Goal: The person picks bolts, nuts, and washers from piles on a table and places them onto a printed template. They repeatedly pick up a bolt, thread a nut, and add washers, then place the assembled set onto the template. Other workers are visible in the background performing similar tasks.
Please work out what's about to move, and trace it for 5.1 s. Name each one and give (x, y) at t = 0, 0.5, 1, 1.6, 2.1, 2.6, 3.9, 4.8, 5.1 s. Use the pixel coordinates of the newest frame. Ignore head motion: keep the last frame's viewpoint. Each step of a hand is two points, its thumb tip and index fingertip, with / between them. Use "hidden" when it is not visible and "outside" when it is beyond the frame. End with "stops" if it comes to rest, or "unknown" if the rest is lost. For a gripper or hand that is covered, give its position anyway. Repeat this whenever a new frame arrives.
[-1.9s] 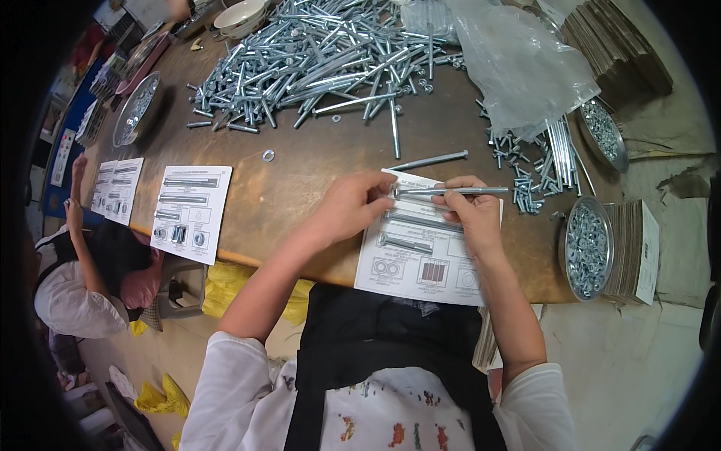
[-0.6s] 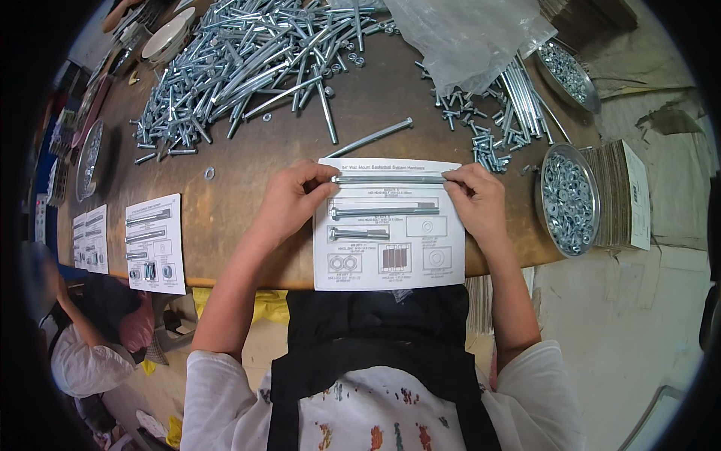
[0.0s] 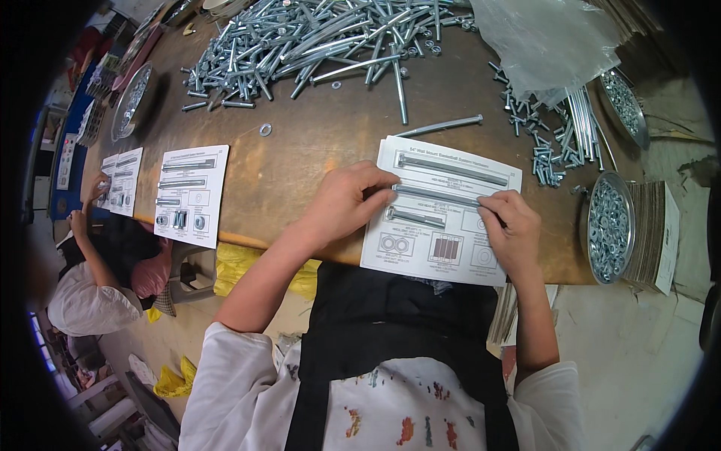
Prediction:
steel hex nut: hidden hidden (437, 39) (407, 89) (386, 245) hidden (385, 243) stops
steel hex nut: hidden hidden (444, 45) (462, 79) (402, 247) stops
bunch of small steel bolts: hidden hidden hidden hidden hidden hidden (533, 195) (442, 248) (438, 250)
left hand: (389, 195)/(394, 181) (382, 221)/(387, 205) (400, 139)/(400, 127) (406, 101)/(412, 73) (386, 254)/(398, 223) (416, 233)/(424, 215) (510, 149)/(516, 145) (456, 259)/(452, 245) (518, 153)/(529, 150)
right hand: (484, 210)/(484, 202) (441, 234)/(439, 217) (482, 119)/(477, 106) (459, 91)/(463, 84) (406, 256)/(408, 241) (517, 207)/(522, 195) (538, 200)/(540, 190) (484, 231)/(483, 217) (536, 171)/(538, 166)

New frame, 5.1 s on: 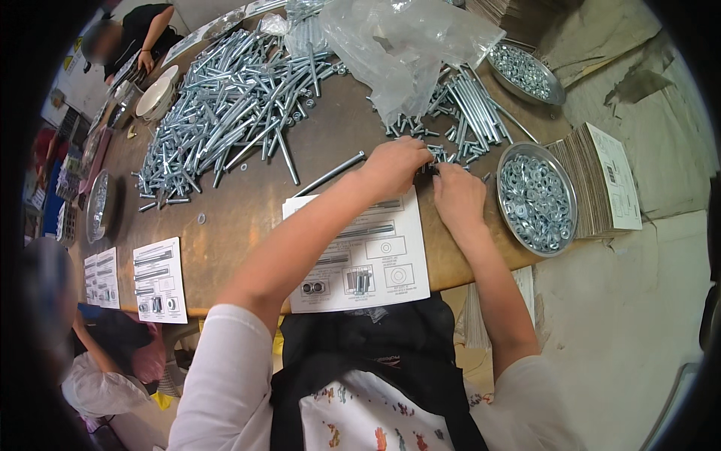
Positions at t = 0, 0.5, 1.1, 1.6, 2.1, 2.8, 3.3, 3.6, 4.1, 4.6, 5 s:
stack of steel washers: hidden hidden hidden hidden hidden hidden (428, 251) (425, 261) (431, 268) (410, 271) (410, 272)
left hand: (414, 169)/(425, 162) (408, 164)/(405, 162) (355, 295)/(344, 281) (363, 292)/(357, 266) (351, 291)/(350, 263) (388, 288)/(395, 271) (415, 242)/(432, 239) (409, 252)/(422, 242) (412, 260)/(421, 244) (392, 335)/(411, 325) (396, 287)/(410, 266)
right hand: (440, 178)/(442, 173) (443, 175)/(447, 167) (365, 271)/(365, 263) (377, 271)/(371, 264) (528, 211)/(528, 203) (521, 215)/(526, 209) (423, 258)/(432, 228) (425, 275)/(426, 220) (427, 282)/(425, 230) (409, 279)/(400, 256) (417, 293)/(414, 277)

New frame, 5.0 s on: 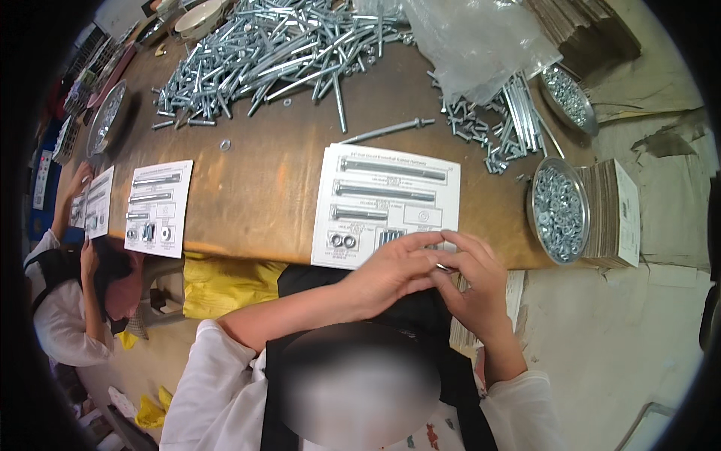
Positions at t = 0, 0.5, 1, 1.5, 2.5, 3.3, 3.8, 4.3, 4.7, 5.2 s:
printed template card: (386, 209) (386, 209) (386, 218) (299, 219) (184, 209) (156, 200) stops
long steel bolt: (392, 169) (392, 169) (395, 179) (297, 176) (183, 174) (156, 171) stops
medium steel bolt: (384, 192) (384, 192) (386, 203) (291, 201) (174, 195) (150, 190) stops
short steel bolt: (359, 213) (359, 213) (355, 221) (261, 224) (157, 216) (137, 208) stops
steel hex nut: (337, 240) (337, 240) (330, 245) (240, 249) (144, 236) (129, 225) stops
steel hex nut: (349, 241) (349, 241) (342, 248) (249, 251) (150, 236) (133, 226) stops
bunch of small steel bolts: (391, 238) (391, 238) (384, 252) (289, 249) (170, 234) (147, 223) stops
stack of steel washers: (432, 248) (432, 249) (425, 263) (339, 252) (201, 235) (164, 226) stops
medium steel bolt: (380, 132) (380, 132) (380, 132) (380, 132) (380, 132) (380, 138) (378, 176) (380, 197) stops
left hand: (433, 256)/(444, 240) (315, 244)/(316, 236) (308, 262)/(313, 257) (239, 266)/(240, 258) (155, 250)/(158, 247) (148, 251)/(154, 246) (312, 191)/(316, 181) (331, 202)/(332, 191) (251, 143)/(249, 130) (241, 154)/(243, 144)
right hand: (447, 267)/(451, 250) (462, 172)/(461, 162) (465, 185)/(465, 181) (373, 167)/(370, 160) (239, 163)/(230, 156) (392, 134)/(387, 128) (366, 181)/(366, 174) (424, 210)/(428, 198) (449, 214)/(458, 188) (451, 203)/(453, 188)

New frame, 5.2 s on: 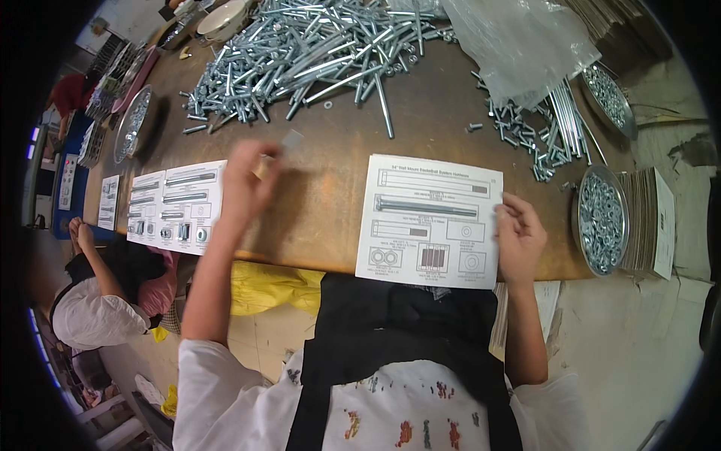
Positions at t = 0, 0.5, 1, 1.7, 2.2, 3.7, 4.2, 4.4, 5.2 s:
short steel bolt: (282, 149) (396, 235) stops
left hand: (277, 163)/(278, 153) (372, 246)/(370, 230) (346, 218)/(348, 216) (354, 185)/(359, 179) (377, 193)/(378, 181) (508, 149)/(505, 142) (418, 274)/(420, 265) (417, 274)/(419, 263) (416, 275)/(429, 238)
right hand: (495, 214)/(497, 197) (420, 242)/(420, 233) (557, 134)/(561, 133) (477, 188)/(472, 179) (469, 195)/(470, 184) (531, 167)/(528, 167) (439, 248)/(440, 242) (458, 204)/(457, 201) (502, 308)/(506, 288)

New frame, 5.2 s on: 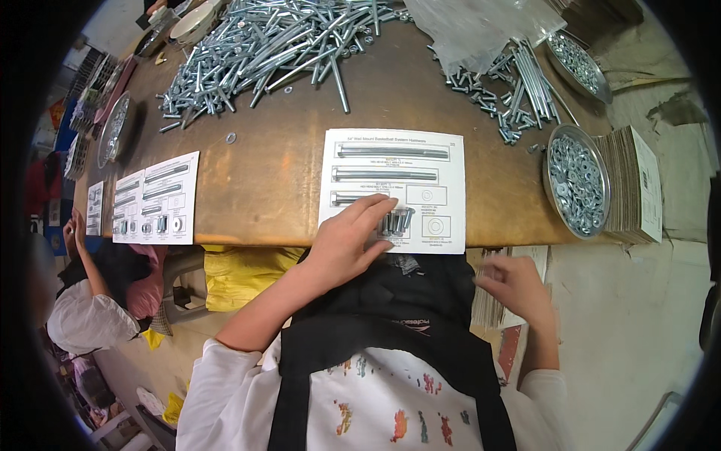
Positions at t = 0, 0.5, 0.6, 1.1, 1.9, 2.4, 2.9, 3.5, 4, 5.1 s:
pair of steel hex nuts: hidden hidden hidden hidden hidden (376, 43) (379, 46) (346, 226) stops
left hand: (385, 243)/(394, 202) (398, 239)/(407, 201) (398, 239)/(407, 202) (395, 243)/(398, 208) (231, 151)/(227, 142) (313, 96)/(315, 93) (312, 91)/(312, 87) (308, 198)/(313, 189) (332, 210)/(337, 205) (419, 222)/(427, 219)
right hand: (482, 278)/(486, 257) (410, 239)/(411, 214) (410, 238)/(411, 215) (412, 240)/(412, 209) (454, 179)/(452, 163) (383, 55)/(385, 43) (382, 54)/(388, 50) (349, 235)/(349, 222) (548, 172)/(548, 167) (551, 190)/(559, 176)

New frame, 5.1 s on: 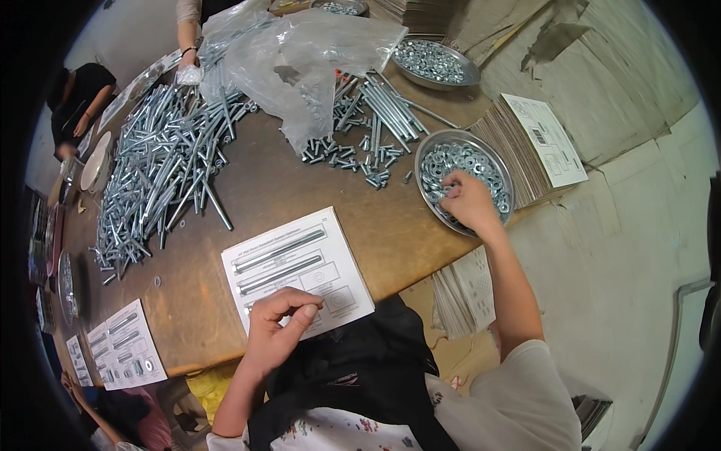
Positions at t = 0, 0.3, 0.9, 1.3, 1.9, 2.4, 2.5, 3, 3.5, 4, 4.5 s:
stack of steel washers: (449, 189) (425, 203) (348, 258) (346, 269) (353, 280) (359, 284) (360, 284) (339, 300) (338, 301) (338, 301) (340, 310)
left hand: (311, 308)/(317, 303) (339, 251)/(352, 239) (334, 254)/(355, 246) (337, 255)/(358, 245) (343, 268)/(365, 255) (345, 272)/(367, 257) (346, 278)/(367, 262) (360, 352)/(382, 341) (349, 304)/(375, 290) (278, 357)/(292, 366) (264, 351)/(279, 353)
right hand: (442, 203)/(445, 185) (425, 201)/(429, 185) (357, 270)/(344, 245) (357, 280)/(343, 252) (363, 286)/(346, 248) (367, 290)/(349, 248) (368, 290)/(351, 248) (347, 304)/(328, 288) (389, 294)/(385, 283) (345, 212)/(340, 208) (347, 213)/(349, 210)

